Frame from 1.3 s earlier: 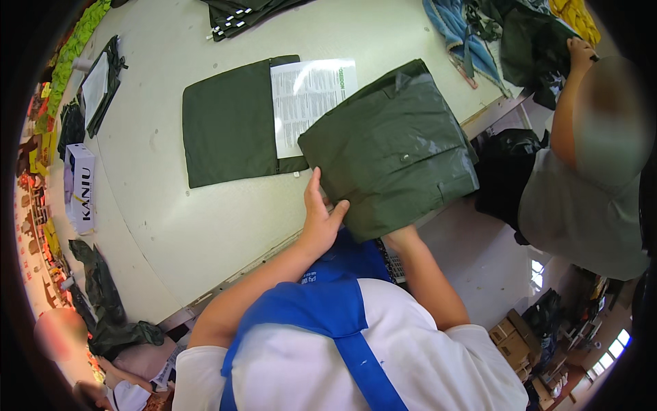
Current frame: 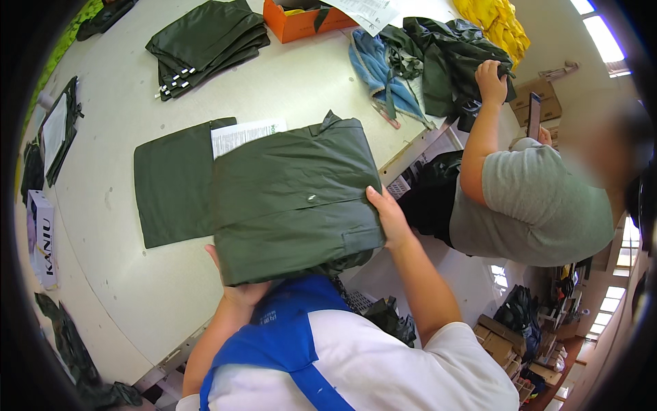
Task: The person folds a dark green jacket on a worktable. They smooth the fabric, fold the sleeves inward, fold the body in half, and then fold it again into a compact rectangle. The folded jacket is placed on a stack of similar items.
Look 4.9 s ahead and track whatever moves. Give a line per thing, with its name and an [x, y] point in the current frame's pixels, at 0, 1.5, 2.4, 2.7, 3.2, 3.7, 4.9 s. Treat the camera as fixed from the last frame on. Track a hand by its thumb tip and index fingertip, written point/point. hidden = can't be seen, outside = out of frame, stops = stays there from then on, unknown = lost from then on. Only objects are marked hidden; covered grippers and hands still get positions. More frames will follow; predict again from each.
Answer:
dark green folded jacket: [298, 200] [249, 230] [251, 237] [227, 237] [234, 246] [259, 264] [292, 151]
white printed leaflet: [246, 137] [246, 137] [246, 137] [246, 137] [246, 137] [246, 137] [238, 231]
left hand: [225, 243]/[257, 229] [210, 270]/[230, 261] [236, 267]/[242, 262] [256, 259]/[257, 253] [247, 289]/[250, 272] [219, 223]/[216, 203] [234, 245]/[211, 218]
right hand: [370, 186]/[355, 178] [300, 220]/[287, 211] [289, 225]/[284, 208] [265, 267]/[258, 218] [283, 268]/[267, 224] [309, 283]/[299, 242] [306, 172]/[317, 142]

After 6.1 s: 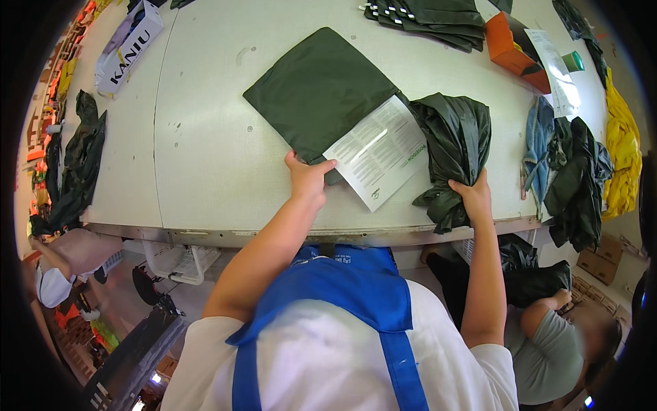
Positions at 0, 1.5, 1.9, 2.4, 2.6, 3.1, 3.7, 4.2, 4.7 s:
dark green folded jacket: [454, 154] [405, 139] [393, 157] [382, 165] [350, 216] [374, 230] [374, 229] [372, 218] [381, 202]
dark green fabric pouch: [320, 95] [301, 113] [302, 117] [301, 105] [316, 102] [332, 121] [415, 140] [391, 106] [425, 144]
white printed leaflet: [377, 152] [327, 184] [331, 173] [315, 174] [315, 174] hidden hidden hidden hidden
left hand: [332, 160]/[302, 148] [303, 210]/[301, 186] [330, 207]/[327, 176] [290, 166]/[297, 149] [293, 157]/[310, 139] [346, 209]/[370, 189] [364, 203]/[383, 198] [332, 181]/[335, 162] [332, 203]/[342, 178]
right hand: [454, 181]/[471, 165] [411, 166]/[392, 163] [397, 183]/[387, 173] [396, 204]/[396, 171] [396, 239]/[387, 194] [375, 216]/[407, 176] [388, 207]/[398, 200] [399, 194]/[402, 168] [422, 175]/[414, 165]

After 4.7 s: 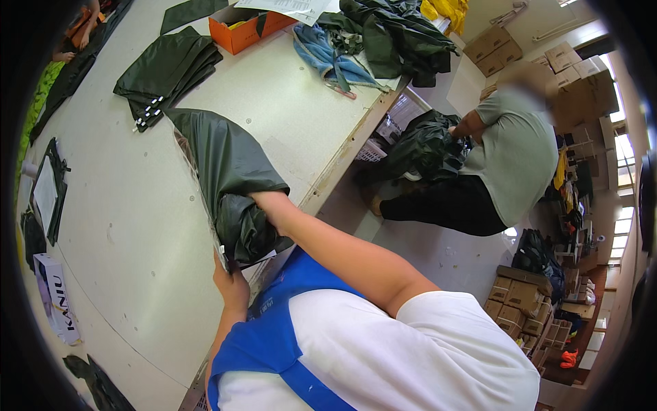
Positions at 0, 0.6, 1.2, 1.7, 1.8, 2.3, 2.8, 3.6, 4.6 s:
dark green folded jacket: [244, 228] [264, 234] [254, 252] [252, 253] [253, 252] [269, 249] [225, 266] [211, 205] [229, 212]
dark green fabric pouch: [228, 164] [228, 186] [225, 191] [223, 191] [220, 195] [231, 195] [234, 212] [256, 223] [258, 222]
left hand: [234, 261]/[220, 241] [230, 248]/[236, 235] [232, 254]/[223, 233] [239, 264]/[221, 238] [240, 264]/[225, 234] [246, 258]/[227, 234] [203, 209]/[186, 186] [223, 226]/[216, 224] [221, 217]/[228, 213]
right hand: [241, 184]/[239, 183] [266, 192]/[258, 178] [233, 224]/[229, 205] [221, 221]/[217, 198] [224, 220]/[216, 196] [255, 202]/[247, 183] [210, 200]/[199, 179] [219, 208]/[213, 181] [231, 203]/[224, 188]

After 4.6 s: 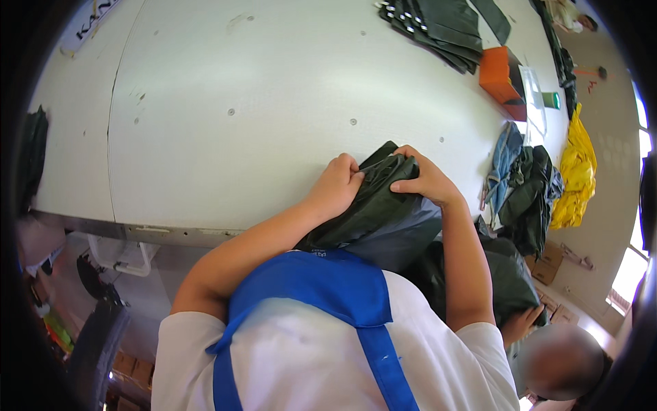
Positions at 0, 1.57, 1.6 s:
dark green folded jacket: [372, 180] [323, 185] [326, 184]
dark green fabric pouch: [382, 218] [359, 222] [362, 221]
left hand: [361, 172]/[361, 171] [314, 184]/[317, 178] [315, 182]/[317, 177]
right hand: [392, 187]/[391, 162] [358, 182]/[362, 151] [362, 178]/[365, 150]

